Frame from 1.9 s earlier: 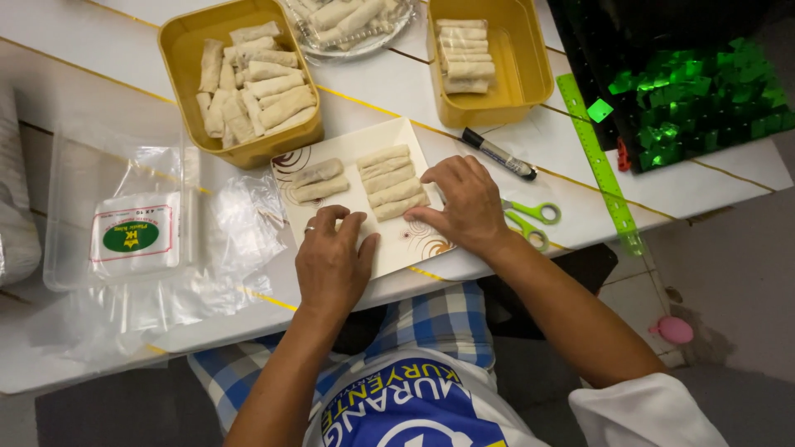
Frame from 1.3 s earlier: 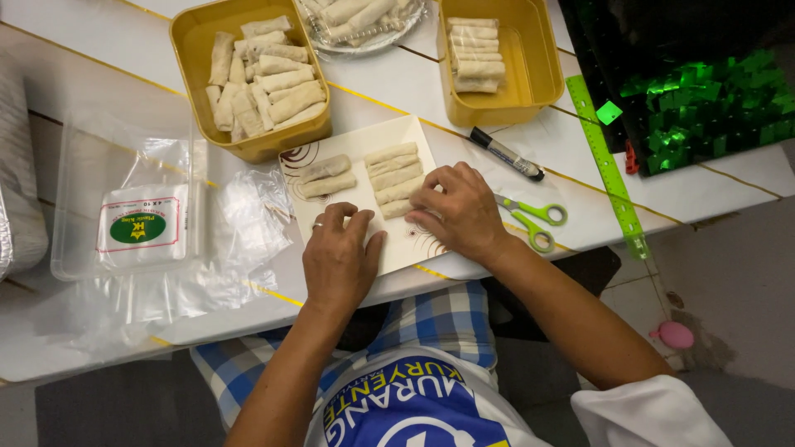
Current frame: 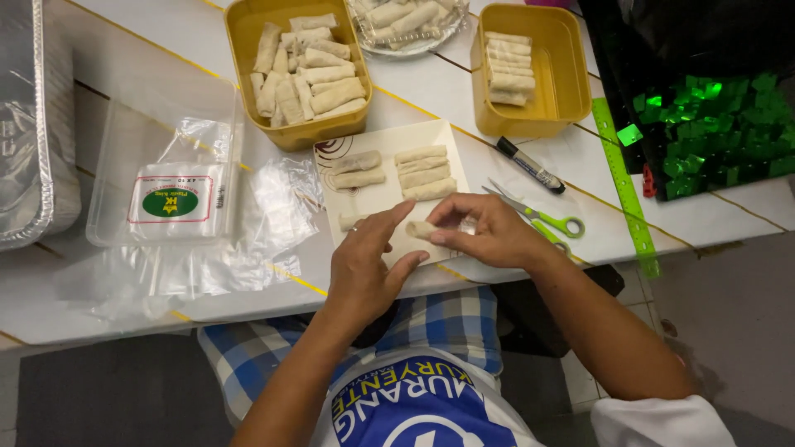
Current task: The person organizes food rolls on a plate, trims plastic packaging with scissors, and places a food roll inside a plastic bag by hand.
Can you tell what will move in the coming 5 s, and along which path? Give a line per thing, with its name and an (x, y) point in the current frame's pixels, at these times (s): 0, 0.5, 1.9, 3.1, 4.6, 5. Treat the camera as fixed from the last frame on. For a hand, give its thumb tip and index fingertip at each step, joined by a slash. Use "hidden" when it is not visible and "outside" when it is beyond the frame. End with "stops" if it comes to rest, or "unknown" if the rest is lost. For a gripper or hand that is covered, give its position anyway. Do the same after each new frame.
pale spring roll: (430, 232) (404, 248) (390, 271) (393, 266) (437, 206) (437, 206)
left hand: (423, 254)/(412, 206) (408, 257)/(399, 234) (387, 274)/(384, 263) (386, 269)/(384, 254) (396, 268)/(390, 244) (402, 270)/(394, 244)
right hand: (432, 239)/(430, 225) (414, 266)/(406, 241) (408, 281)/(405, 253) (402, 279)/(402, 250) (439, 217)/(457, 187) (441, 216)/(466, 182)

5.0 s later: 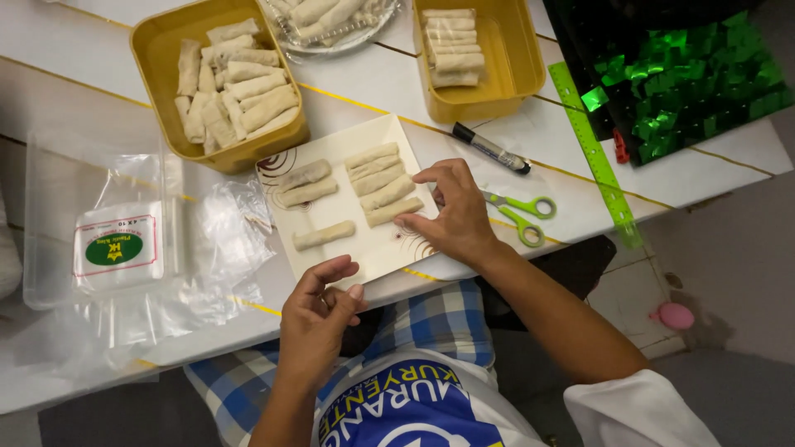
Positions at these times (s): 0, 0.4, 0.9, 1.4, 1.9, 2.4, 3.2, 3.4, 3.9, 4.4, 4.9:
pale spring roll: (394, 211) (394, 211) (394, 211) (394, 211) (394, 211) (388, 213) (388, 218) (384, 228) (374, 246) (377, 256) (382, 261)
left hand: (357, 288)/(349, 261) (365, 288)/(358, 268) (362, 290)/(355, 270) (362, 294)/(356, 273) (360, 296)/(354, 276) (359, 299)/(353, 278) (375, 266)/(359, 237) (393, 248)/(381, 213) (389, 248)/(387, 227) (384, 261)/(385, 242) (389, 264)/(387, 253)
right hand: (396, 221)/(416, 182) (402, 219)/(423, 181) (401, 212)/(420, 177) (399, 212)/(420, 176) (399, 213)/(420, 177) (391, 216)/(398, 209) (391, 226)/(390, 213) (388, 229)/(390, 219) (383, 250)/(378, 228) (388, 274)/(382, 228) (393, 274)/(391, 246)

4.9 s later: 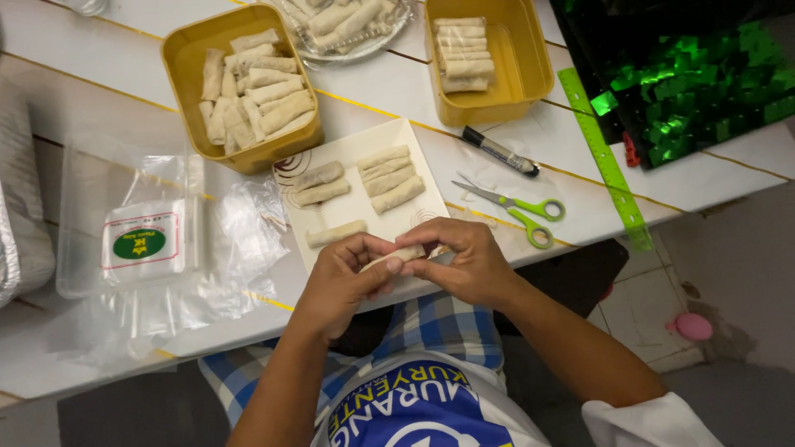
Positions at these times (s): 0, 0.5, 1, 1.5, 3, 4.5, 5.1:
pale spring roll: (393, 258) (388, 258) (389, 260) (397, 252) (463, 236) (456, 226) (409, 220)
green-handled scissors: (509, 205) (513, 208) (511, 214) (529, 218) (507, 276) (511, 268) (524, 211)
left hand: (399, 261)/(397, 251) (396, 260)/(399, 248) (394, 265)/(396, 253) (401, 253)/(407, 240) (491, 233)/(487, 224) (479, 222)/(476, 216) (421, 229)/(418, 205)
right hand: (403, 270)/(401, 242) (542, 238)/(545, 217) (542, 239)/(547, 227) (545, 253)/(551, 220) (505, 331)/(501, 286) (506, 315)/(503, 280) (544, 245)/(550, 212)

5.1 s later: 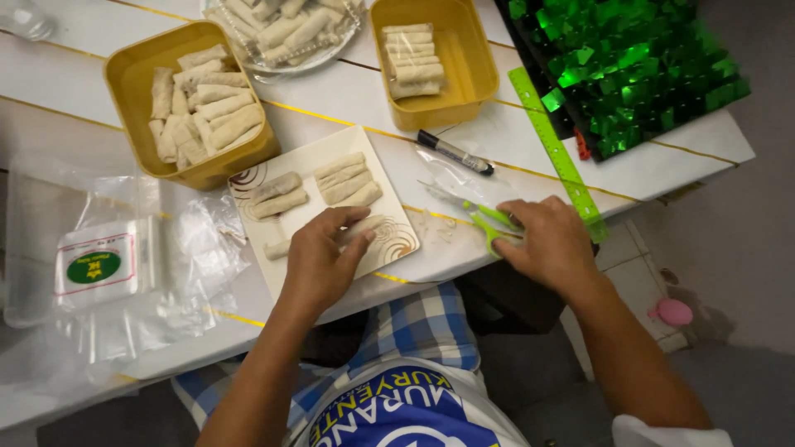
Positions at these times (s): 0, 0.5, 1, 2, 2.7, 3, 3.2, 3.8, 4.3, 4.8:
pale spring roll: (360, 227) (373, 215) (364, 217) stops
green-handled scissors: (476, 211) (455, 197) (455, 201) (471, 207) stops
left hand: (370, 235)/(366, 212) (365, 223)/(369, 212) (347, 249)/(340, 216) (342, 237)/(320, 230) (344, 235)/(321, 224) (336, 233)/(323, 221) (338, 234)/(323, 221) (346, 238)/(323, 222) (343, 241)/(320, 223) (327, 247)/(304, 232)
right hand: (498, 243)/(501, 210) (481, 226)/(483, 196) (481, 234)/(488, 202) (378, 224)/(376, 181) (368, 226)/(370, 180) (360, 226)/(369, 185) (357, 230)/(369, 185) (375, 223)/(375, 169) (377, 226)/(379, 173) (375, 230)/(374, 186)

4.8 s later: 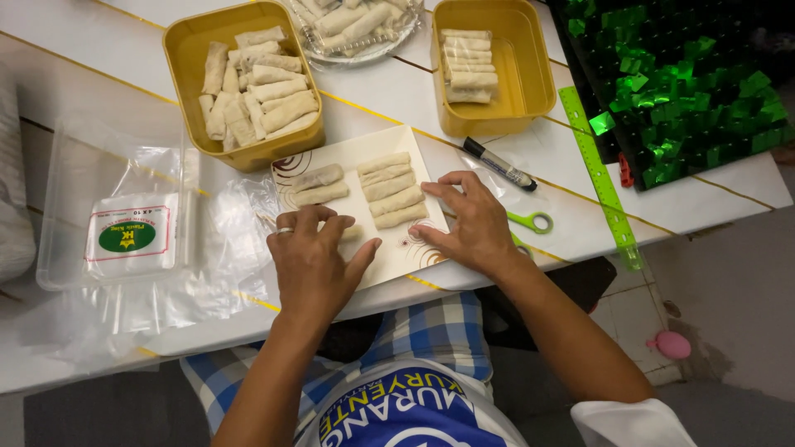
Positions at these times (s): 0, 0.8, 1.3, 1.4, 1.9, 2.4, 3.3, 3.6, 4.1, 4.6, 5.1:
left hand: (370, 244)/(350, 226) (308, 259)/(286, 249) (305, 264)/(281, 255) (305, 263)/(281, 255) (301, 265)/(278, 257) (303, 265)/(282, 256) (311, 261)/(292, 251) (345, 214)/(345, 203) (355, 209)/(361, 200) (364, 196)/(364, 181) (368, 201)/(369, 193)
right hand: (417, 232)/(423, 187) (396, 226)/(407, 172) (389, 216)/(399, 163) (387, 218)/(396, 168) (383, 220)/(390, 168) (399, 222)/(415, 148) (398, 228)/(418, 172) (395, 224)/(412, 174) (403, 229)/(414, 181) (405, 231)/(413, 184) (408, 230)/(420, 178)

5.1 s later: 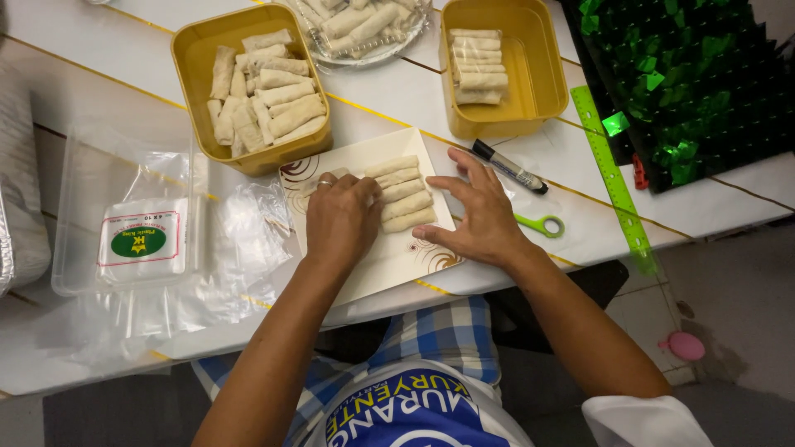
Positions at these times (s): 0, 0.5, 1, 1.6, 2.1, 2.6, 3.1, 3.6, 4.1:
left hand: (376, 205)/(376, 197) (377, 209)/(382, 203) (370, 209)/(380, 195) (378, 247)/(371, 229) (380, 246)/(376, 234) (378, 246)/(369, 227) (323, 253)/(310, 236) (292, 268)/(271, 256) (285, 271)/(266, 260)
right hand: (416, 235)/(429, 183) (414, 230)/(422, 173) (416, 229)/(427, 179) (421, 241)/(440, 189) (413, 226)/(432, 201) (413, 229)/(438, 197) (423, 240)/(440, 189) (430, 219)/(443, 175) (371, 112)/(359, 88)

